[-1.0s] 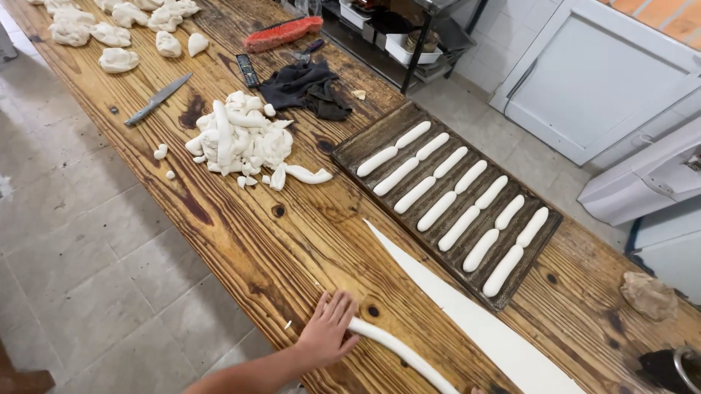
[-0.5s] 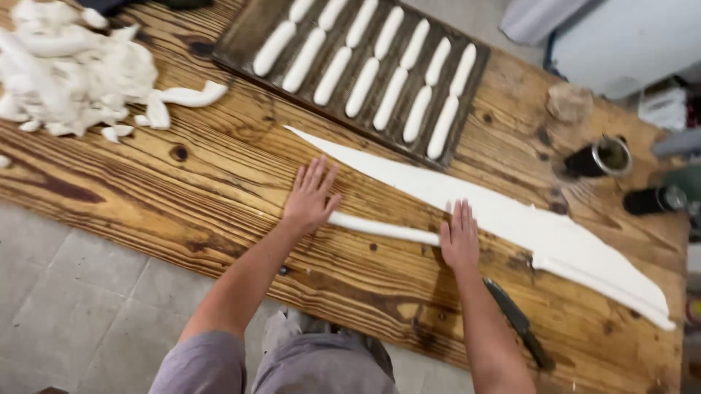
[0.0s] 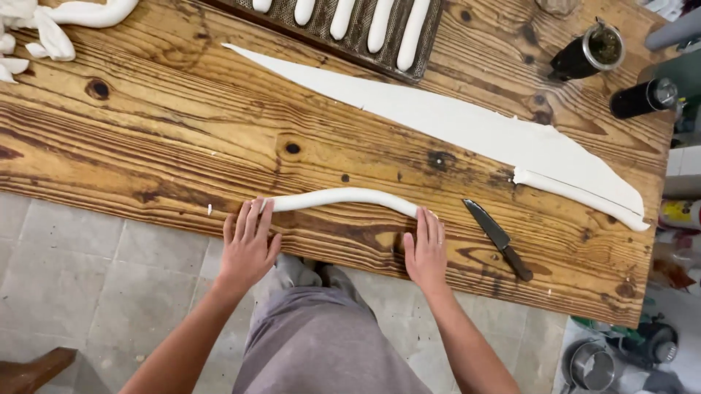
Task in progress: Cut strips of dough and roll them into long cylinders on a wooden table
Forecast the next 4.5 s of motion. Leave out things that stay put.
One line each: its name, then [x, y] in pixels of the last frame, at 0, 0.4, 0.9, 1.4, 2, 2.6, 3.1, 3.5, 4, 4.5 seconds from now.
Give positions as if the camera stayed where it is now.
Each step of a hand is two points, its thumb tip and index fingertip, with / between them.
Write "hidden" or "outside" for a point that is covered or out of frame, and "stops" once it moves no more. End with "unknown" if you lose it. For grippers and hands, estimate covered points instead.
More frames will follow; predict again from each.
long white dough cylinder: [344, 195] [353, 173] [351, 165] [351, 155] [347, 154] [356, 152] [360, 173] [343, 145] [344, 160] [342, 137]
left hand: [282, 235]/[277, 202] [288, 142]/[278, 116] [285, 153]/[293, 132] [288, 110]/[282, 80] [291, 148]/[289, 126] [292, 103]/[293, 80] [293, 149]/[294, 123] [279, 96]/[277, 66] [283, 139]/[289, 119] [272, 75]/[272, 53]
right hand: [406, 232]/[418, 207] [433, 172]/[435, 153] [454, 171]/[430, 153] [444, 135]/[447, 119] [449, 161]/[445, 141] [432, 130]/[446, 105] [455, 165]/[456, 147] [440, 136]/[464, 111] [441, 169]/[443, 147] [427, 129]/[454, 105]

